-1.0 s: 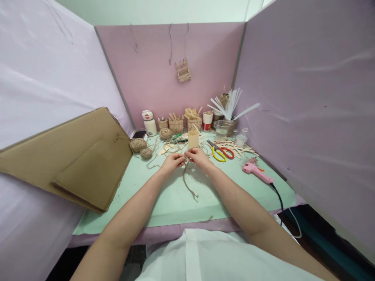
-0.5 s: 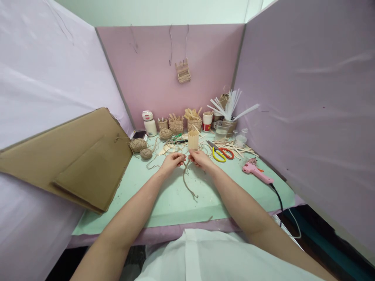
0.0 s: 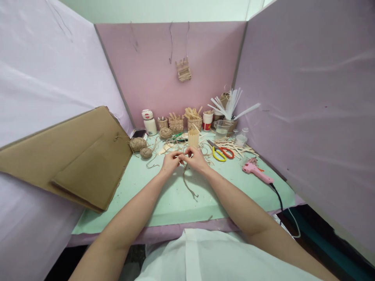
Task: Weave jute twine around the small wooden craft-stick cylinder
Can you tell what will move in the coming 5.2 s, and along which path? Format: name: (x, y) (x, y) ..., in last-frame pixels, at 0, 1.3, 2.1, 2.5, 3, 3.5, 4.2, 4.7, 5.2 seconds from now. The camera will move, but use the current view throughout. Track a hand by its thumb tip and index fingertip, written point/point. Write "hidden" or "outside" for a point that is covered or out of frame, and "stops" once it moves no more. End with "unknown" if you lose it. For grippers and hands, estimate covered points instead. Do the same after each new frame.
right hand: (182, 156)/(186, 155) (186, 153)/(186, 150) (186, 155)/(185, 149) (185, 155)/(185, 150) (185, 155)/(188, 150) (185, 153)/(189, 148) (185, 154)/(188, 149) (186, 153)/(188, 150) (185, 151)/(184, 153)

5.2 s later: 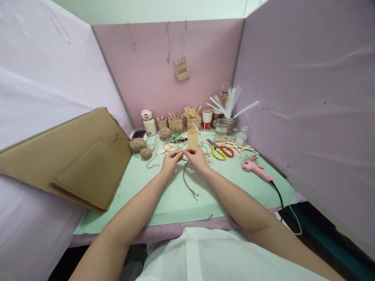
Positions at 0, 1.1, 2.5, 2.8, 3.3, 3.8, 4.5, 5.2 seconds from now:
left hand: (183, 153)/(183, 152) (182, 152)/(181, 154) (193, 160)/(189, 161) (189, 157)/(189, 157) (185, 154)/(184, 154) (186, 154)/(185, 158) (183, 152)/(182, 155) (184, 154)/(185, 156)
right hand: (184, 151)/(183, 153) (182, 153)/(181, 154) (192, 146)/(193, 149) (191, 145)/(192, 146) (190, 143)/(188, 147) (185, 153)/(184, 155) (189, 152)/(185, 145) (187, 150)/(187, 153)

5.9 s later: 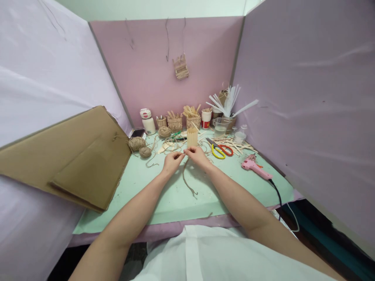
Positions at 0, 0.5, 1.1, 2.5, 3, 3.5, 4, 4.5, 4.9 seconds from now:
right hand: (184, 150)/(186, 154) (184, 151)/(183, 153) (184, 151)/(184, 153) (182, 152)/(182, 153) (183, 149)/(184, 152) (194, 142)/(197, 146) (192, 140)/(190, 142) (184, 152)/(184, 155) (193, 148)/(191, 150)

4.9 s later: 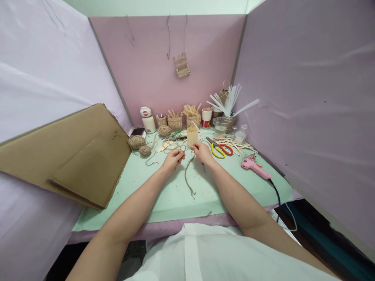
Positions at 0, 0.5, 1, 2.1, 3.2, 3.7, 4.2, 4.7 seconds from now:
right hand: (193, 147)/(191, 149) (198, 145)/(196, 146) (185, 152)/(183, 149) (188, 149)/(186, 150) (186, 151)/(184, 151) stops

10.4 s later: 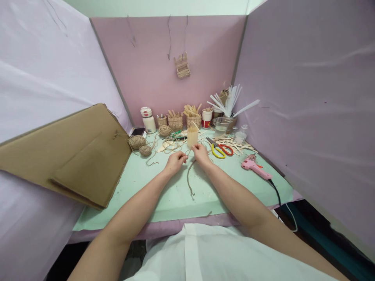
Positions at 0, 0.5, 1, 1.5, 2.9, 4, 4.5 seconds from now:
left hand: (188, 157)/(187, 160) (188, 155)/(188, 157) (185, 152)/(184, 154) stops
right hand: (191, 146)/(190, 149) (190, 143)/(189, 144) (186, 150)/(186, 153) (196, 146)/(195, 149) (186, 151)/(184, 151) (184, 151)/(185, 154) (187, 150)/(185, 151)

